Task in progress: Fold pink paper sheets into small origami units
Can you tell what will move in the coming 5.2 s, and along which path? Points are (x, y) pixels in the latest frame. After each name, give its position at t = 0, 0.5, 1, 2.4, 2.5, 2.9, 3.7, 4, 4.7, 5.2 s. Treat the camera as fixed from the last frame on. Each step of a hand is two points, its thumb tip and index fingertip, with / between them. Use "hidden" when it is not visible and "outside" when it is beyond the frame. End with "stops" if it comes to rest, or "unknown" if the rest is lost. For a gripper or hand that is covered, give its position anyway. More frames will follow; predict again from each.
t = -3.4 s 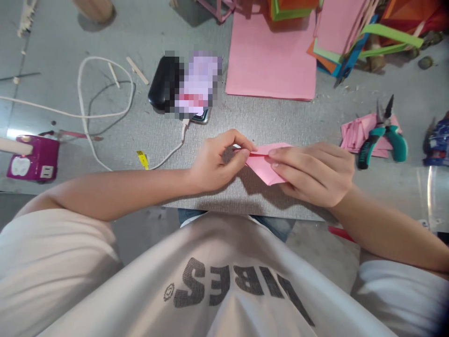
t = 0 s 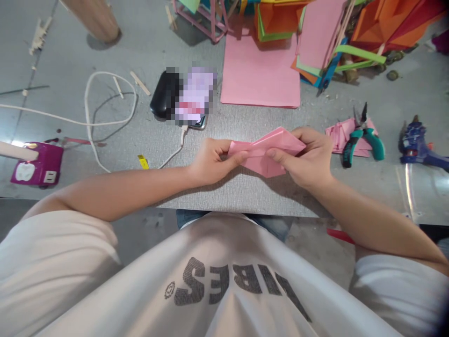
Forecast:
folded pink origami paper: (267, 153) (260, 176) (262, 167) (263, 134) (262, 134) (262, 135) (260, 145) (259, 144) (257, 150) (256, 146)
left hand: (256, 159)/(247, 161) (259, 173)/(233, 179) (253, 168)/(240, 175) (247, 136)/(228, 156) (243, 132)/(226, 155) (244, 134)/(236, 151) (245, 155)/(239, 140) (246, 155)/(235, 140) (247, 162)/(247, 155) (247, 152)/(250, 146)
right hand: (264, 151)/(275, 150) (264, 155)/(268, 161) (254, 168)/(261, 150) (266, 143)/(273, 134) (268, 142)/(275, 132) (266, 143)/(273, 133) (264, 152)/(288, 120) (260, 161)/(288, 124) (260, 159)/(285, 132) (263, 150)/(264, 145)

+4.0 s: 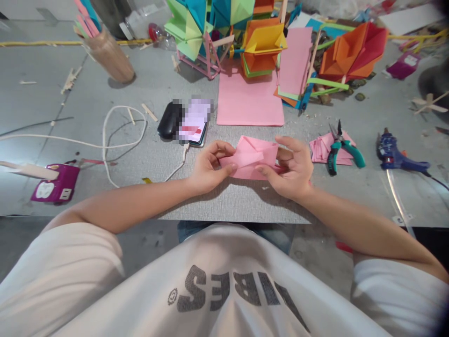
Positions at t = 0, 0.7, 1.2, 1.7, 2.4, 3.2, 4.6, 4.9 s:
folded pink origami paper: (250, 157) (249, 163) (248, 159) (248, 159) (248, 157) (249, 162) (245, 175) (243, 176)
left hand: (240, 167)/(230, 155) (241, 173)/(241, 167) (240, 165)/(243, 159) (234, 165)/(240, 159) (240, 169)/(238, 166) (240, 165)/(235, 166) (244, 163)/(239, 166) (241, 157)/(236, 164)
right hand: (252, 172)/(272, 140) (253, 171)/(270, 147) (254, 163)/(255, 159) (263, 160)/(257, 158) (264, 158)/(257, 163) (266, 162)/(259, 158) (242, 172)/(261, 183) (243, 172)/(262, 183)

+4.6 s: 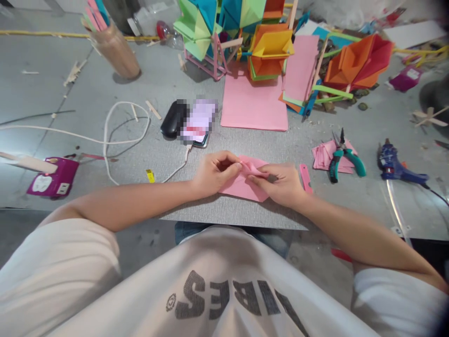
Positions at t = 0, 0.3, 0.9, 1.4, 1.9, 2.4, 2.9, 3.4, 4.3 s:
folded pink origami paper: (248, 179) (246, 179) (251, 169) (253, 167) (250, 159) (249, 165) (249, 173) (251, 172) (250, 154)
left hand: (248, 166)/(242, 169) (245, 161)/(239, 167) (243, 164)/(240, 163) (236, 166)/(232, 165) (244, 170)/(230, 148) (247, 167)/(241, 168) (251, 176)/(244, 178) (242, 172)/(243, 172) (245, 157)/(238, 154)
right hand: (245, 176)/(263, 187) (245, 176)/(264, 187) (252, 173)/(248, 163) (268, 173)/(252, 172) (255, 164)/(264, 144) (249, 168)/(251, 163) (246, 176)/(244, 170) (260, 172)/(256, 179) (263, 169)/(261, 164)

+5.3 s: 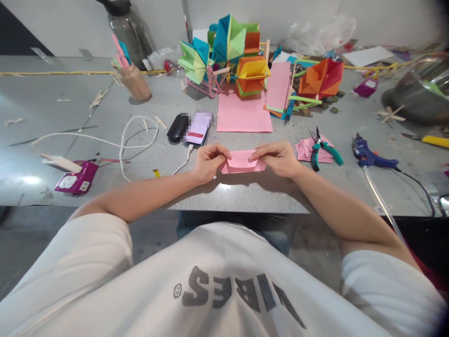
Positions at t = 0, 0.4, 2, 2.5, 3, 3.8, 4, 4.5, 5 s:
folded pink origami paper: (242, 161) (243, 162) (247, 161) (247, 158) (240, 157) (235, 155) (236, 151) stops
left hand: (225, 159)/(227, 160) (239, 160)/(237, 155) (243, 160)/(238, 162) (242, 157)/(237, 159) (238, 159)/(236, 161) (222, 152)/(230, 155) (223, 150)/(229, 153) (231, 150)/(231, 155) (233, 152)/(231, 155)

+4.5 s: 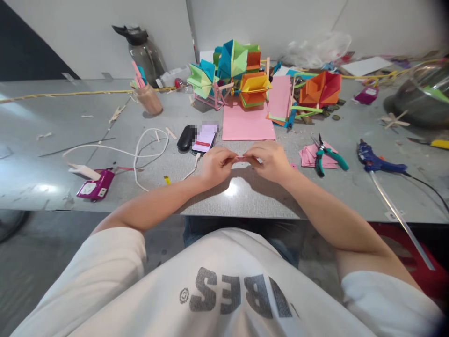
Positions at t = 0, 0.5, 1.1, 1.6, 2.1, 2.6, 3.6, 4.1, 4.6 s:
folded pink origami paper: (241, 159) (244, 160) (240, 153) (240, 154) (242, 156) (236, 161) (237, 169) stops
left hand: (236, 158)/(236, 162) (238, 159)/(236, 162) (232, 159)/(231, 155) (232, 162)/(230, 160) (232, 163)/(240, 160) (233, 165)/(237, 164) (235, 167)/(243, 163) (237, 163)/(232, 166) (238, 159)/(239, 161)
right hand: (242, 156)/(243, 162) (247, 155)/(247, 161) (240, 159)/(238, 156) (241, 158)/(239, 151) (245, 156)/(245, 141) (244, 161)/(237, 149) (242, 159)/(243, 150) (242, 156)/(242, 156) (243, 158)/(243, 162)

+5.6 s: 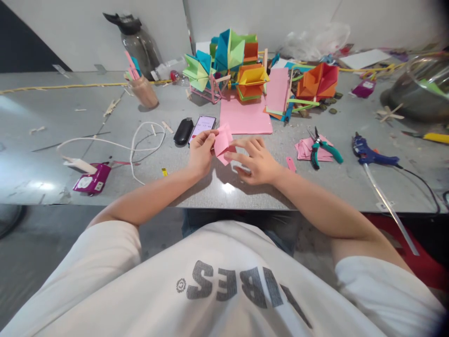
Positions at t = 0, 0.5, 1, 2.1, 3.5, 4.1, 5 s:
folded pink origami paper: (224, 144) (238, 144) (235, 150) (233, 151) (234, 148) (235, 145) (235, 150)
left hand: (216, 133)/(217, 135) (226, 145)/(228, 140) (230, 152)/(237, 146) (227, 150)/(233, 144) (229, 146)/(234, 145) (237, 151)/(237, 147) (236, 155)/(239, 152)
right hand: (235, 167)/(226, 157) (248, 143)/(242, 145) (243, 149)/(239, 147) (241, 148)/(250, 144) (246, 141)/(247, 141) (249, 140)/(251, 136) (246, 144)/(245, 147)

